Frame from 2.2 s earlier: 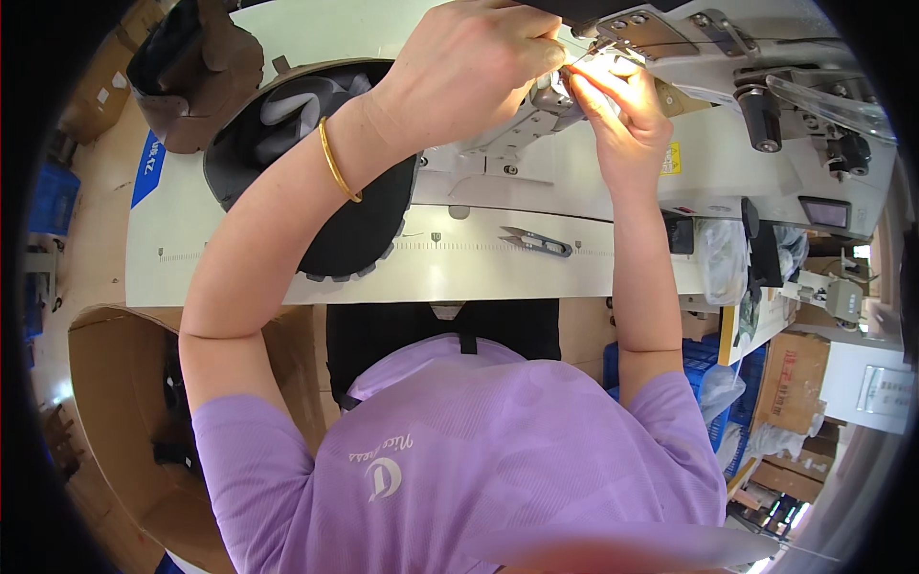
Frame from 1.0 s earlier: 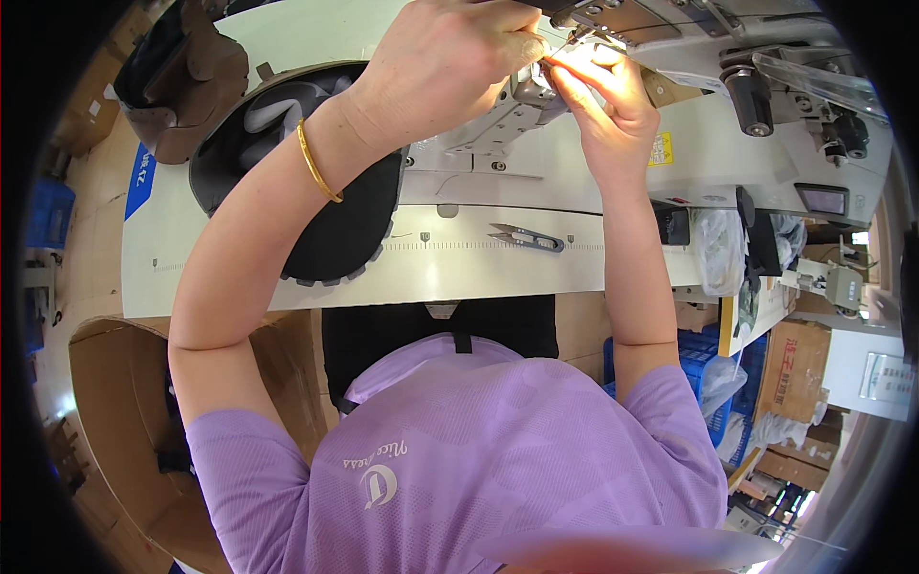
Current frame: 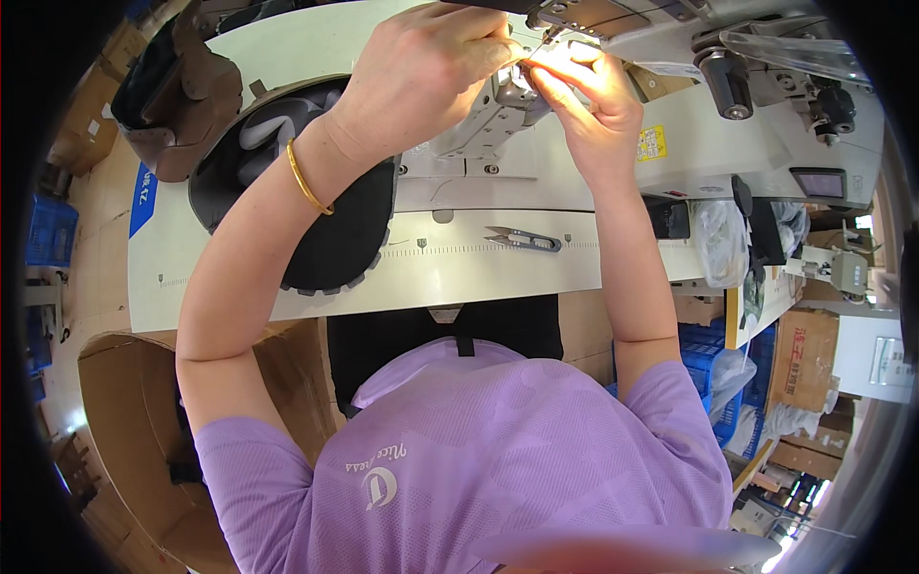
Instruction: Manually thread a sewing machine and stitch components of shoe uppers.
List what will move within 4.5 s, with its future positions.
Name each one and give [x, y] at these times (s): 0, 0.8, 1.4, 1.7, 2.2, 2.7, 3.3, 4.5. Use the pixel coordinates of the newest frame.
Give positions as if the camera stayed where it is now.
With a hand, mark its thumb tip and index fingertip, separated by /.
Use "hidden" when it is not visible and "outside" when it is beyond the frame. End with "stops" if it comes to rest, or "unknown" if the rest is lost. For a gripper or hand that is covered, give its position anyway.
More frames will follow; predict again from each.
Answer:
left hand: [480, 73]/[489, 60] [487, 72]/[493, 59] [485, 69]/[491, 58] [481, 74]/[489, 59] [484, 70]/[493, 57] [488, 72]/[490, 60] [493, 68]/[492, 55] [497, 63]/[501, 48]

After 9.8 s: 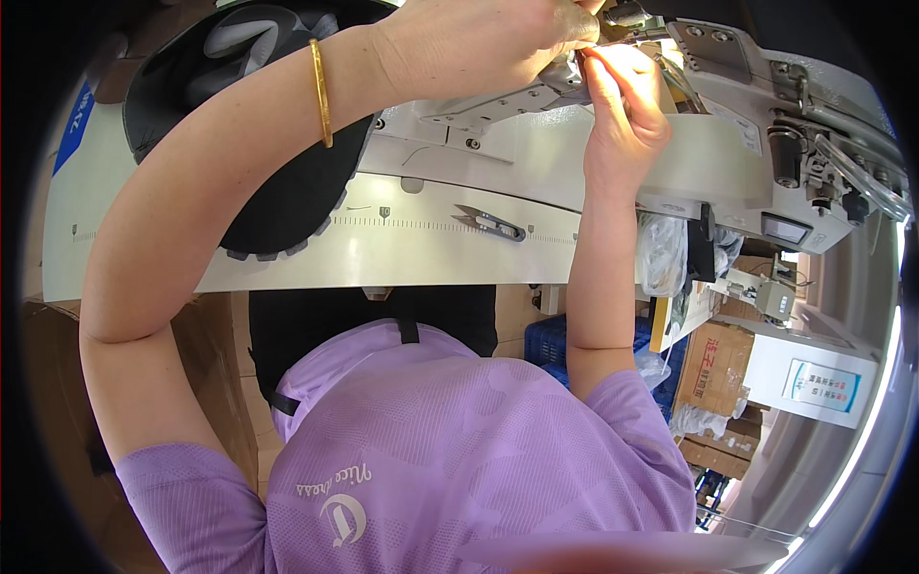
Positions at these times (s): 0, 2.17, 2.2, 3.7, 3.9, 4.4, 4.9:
brown shoe upper with black and grey lining: [287, 201] [287, 201] [287, 201] [306, 83] [311, 84] [314, 61] outside
left hand: [565, 41]/[558, 28] [523, 115]/[541, 33] [505, 132]/[525, 39] [260, 170]/[265, 140] [272, 176]/[278, 144] [248, 154]/[266, 126] unknown
right hand: [589, 68]/[587, 51] [548, 124]/[561, 124] [541, 130]/[555, 128] [408, 209]/[393, 155] [416, 201]/[402, 147] [432, 170]/[403, 151] [369, 214]/[344, 202]

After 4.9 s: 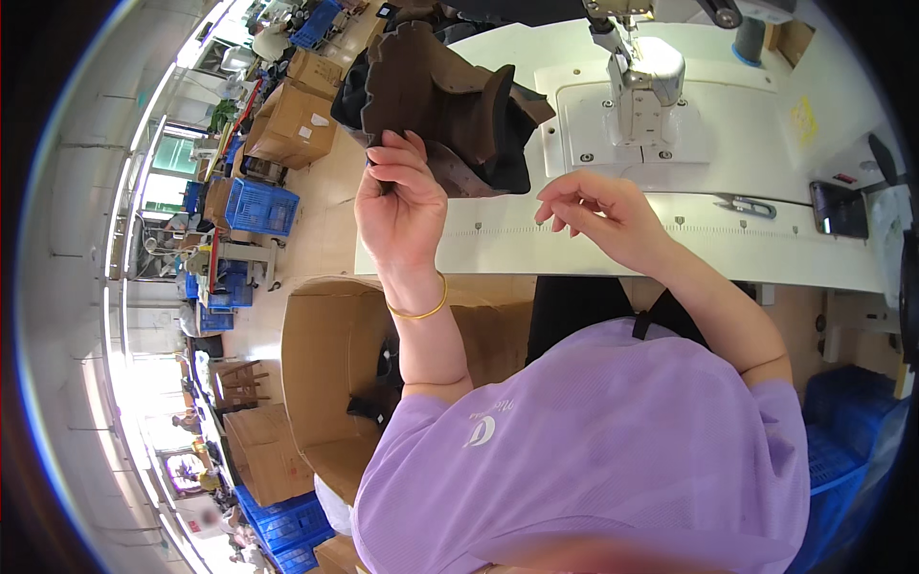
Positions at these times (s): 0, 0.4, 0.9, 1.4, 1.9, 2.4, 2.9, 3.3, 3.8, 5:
brown shoe upper with black and grey lining: [448, 112] [492, 118] [526, 99] [535, 73] [540, 69] [535, 67] [535, 72] [535, 75] [522, 94] [535, 114]
left hand: [375, 150]/[401, 130] [489, 182]/[502, 155] [536, 157]/[546, 129] [531, 106]/[546, 88] [534, 105]/[547, 89] [523, 91]/[538, 78] [535, 96]/[551, 84] [563, 104]/[566, 81] [598, 106]/[600, 92] [439, 80]/[442, 72]
right hand: [558, 207]/[545, 203] [599, 171]/[576, 183] [629, 132]/[624, 157] [627, 89]/[622, 117] [629, 91]/[620, 115] [623, 87]/[612, 113] [626, 105]/[611, 131] [634, 91]/[616, 114] [643, 86]/[625, 109] [621, 108]/[603, 125]

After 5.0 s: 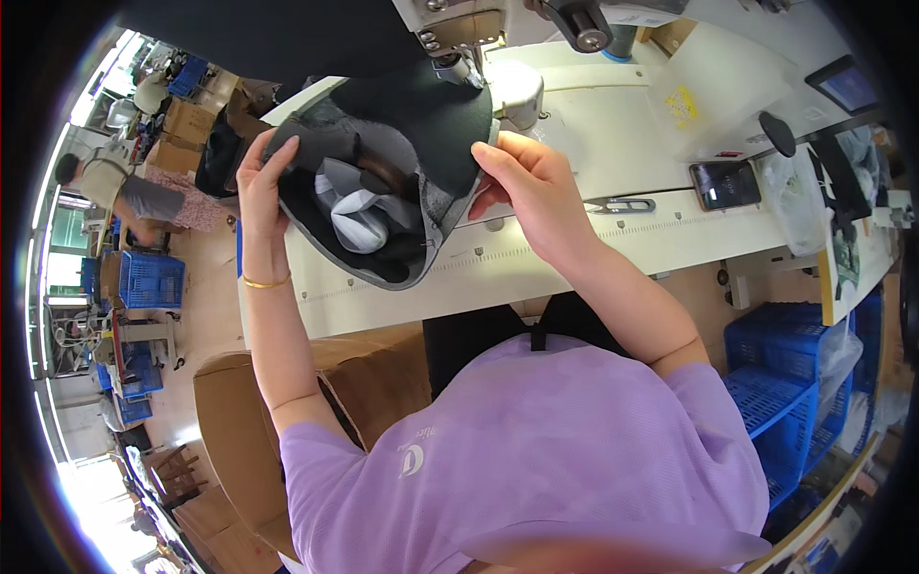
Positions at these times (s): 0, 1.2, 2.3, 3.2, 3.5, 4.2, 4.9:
brown shoe upper with black and grey lining: [385, 172] [380, 164] [358, 112] hidden hidden hidden hidden
brown shoe upper with black and grey lining: [227, 151] [227, 151] [227, 151] [294, 181] [360, 232] [383, 201] [391, 158]
left hand: [292, 140]/[295, 129] [271, 163]/[266, 148] [274, 86]/[277, 84] [229, 182]/[234, 181] [281, 245]/[302, 227] [409, 262]/[400, 225] [391, 197]/[384, 149]
right hand: [477, 146]/[460, 167] [500, 124]/[501, 160] [499, 176]/[488, 157] [434, 226]/[423, 227] [434, 211]/[419, 190] [480, 216]/[481, 223] [487, 156]/[481, 172]

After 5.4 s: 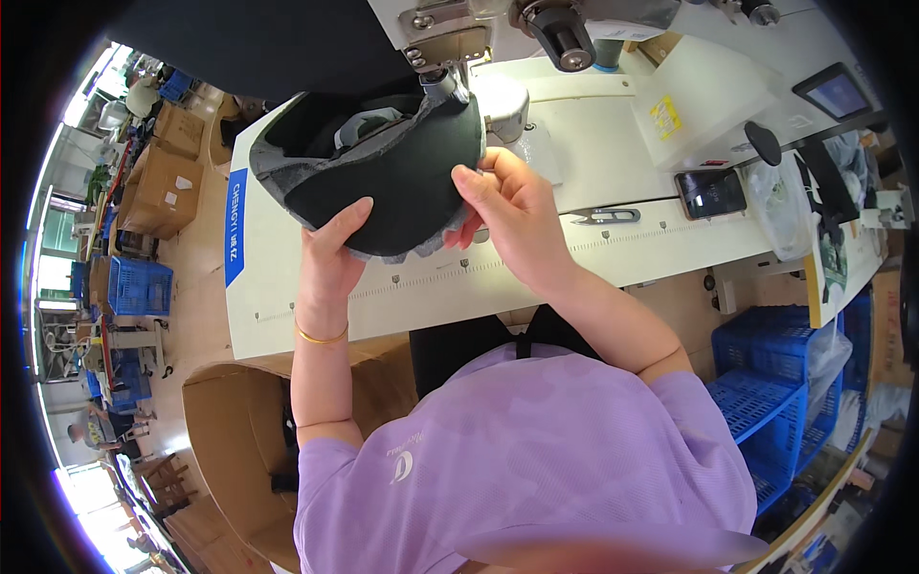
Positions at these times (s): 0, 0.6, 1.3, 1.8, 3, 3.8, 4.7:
brown shoe upper with black and grey lining: [376, 166] [372, 156] [364, 147] [352, 158] [371, 173] [367, 203] [373, 203]
left hand: [365, 204]/[363, 158] [379, 200]/[374, 146] [409, 173]/[393, 127] [436, 151]/[428, 129] [304, 116]/[317, 102] [271, 183]/[280, 157] [264, 176]/[281, 158]
right hand: [460, 170]/[455, 184] [466, 166]/[449, 183] [474, 141]/[459, 163] [482, 135]/[464, 155] [436, 160]/[419, 174] [479, 157]/[471, 171] [473, 169]/[472, 185]

